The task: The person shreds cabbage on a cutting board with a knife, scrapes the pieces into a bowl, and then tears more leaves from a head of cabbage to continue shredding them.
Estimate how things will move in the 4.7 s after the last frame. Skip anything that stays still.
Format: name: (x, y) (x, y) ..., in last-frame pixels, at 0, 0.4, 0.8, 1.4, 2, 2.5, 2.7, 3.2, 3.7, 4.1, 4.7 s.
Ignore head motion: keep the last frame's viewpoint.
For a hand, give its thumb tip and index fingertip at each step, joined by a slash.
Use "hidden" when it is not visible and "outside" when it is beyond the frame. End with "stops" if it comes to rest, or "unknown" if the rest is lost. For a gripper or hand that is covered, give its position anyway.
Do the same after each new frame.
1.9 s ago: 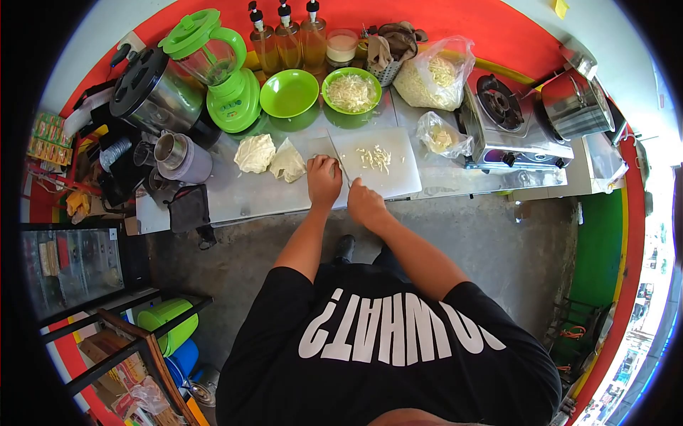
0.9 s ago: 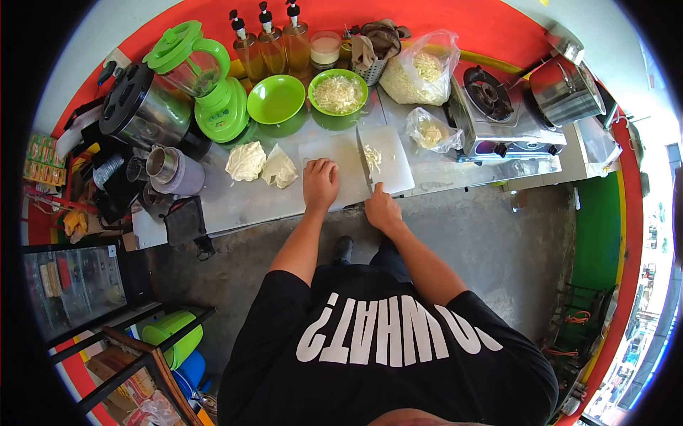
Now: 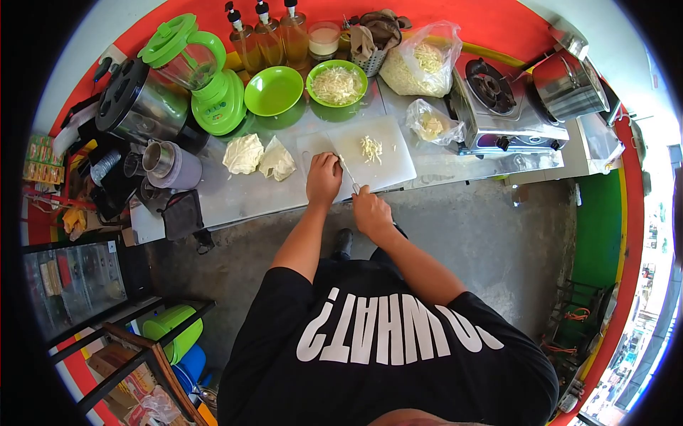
kitchen knife: (348, 171) (343, 163) (343, 162) (344, 167) (340, 162) (341, 168) (339, 158) (338, 163) (350, 162) (344, 167) (336, 162)

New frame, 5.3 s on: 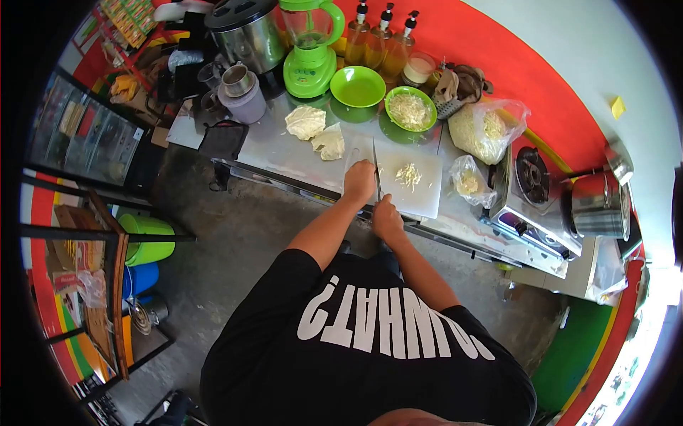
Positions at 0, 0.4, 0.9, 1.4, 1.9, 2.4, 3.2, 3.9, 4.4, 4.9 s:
kitchen knife: (377, 174) (376, 172) (375, 170) (373, 166) (401, 180) (389, 175) (385, 171) (382, 178) (382, 168) (384, 167)
right hand: (376, 203)/(385, 203) (376, 202)/(385, 200) (378, 204)/(384, 199) (372, 195)/(381, 196) (392, 208)/(402, 210) (386, 204)/(393, 209) (383, 201)/(390, 203) (380, 210)/(386, 204) (380, 203)/(387, 198) (382, 202)/(388, 197)

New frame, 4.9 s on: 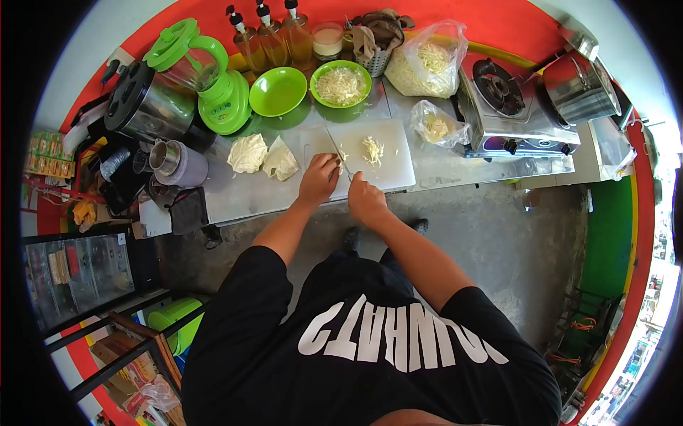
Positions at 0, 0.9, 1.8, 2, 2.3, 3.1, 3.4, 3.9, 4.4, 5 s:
kitchen knife: (341, 158) (342, 164) (342, 172) (337, 157) (337, 161) (338, 168) (340, 173) (337, 168) (357, 158) (339, 167)
left hand: (340, 169)/(339, 165) (336, 165)/(335, 161) (336, 166)/(332, 160) (336, 166)/(331, 159) (334, 167)/(331, 163) (332, 165)/(329, 163) (332, 164)/(330, 163) (332, 165)/(330, 163) (333, 162)/(329, 155) (329, 164)/(329, 155)
right hand: (357, 193)/(361, 185) (355, 205)/(360, 193) (353, 201)/(357, 195) (353, 194)/(358, 184) (352, 196)/(356, 186) (350, 199)/(356, 190) (351, 206)/(356, 196) (349, 199)/(353, 190) (360, 189)/(371, 185) (349, 201)/(356, 190)

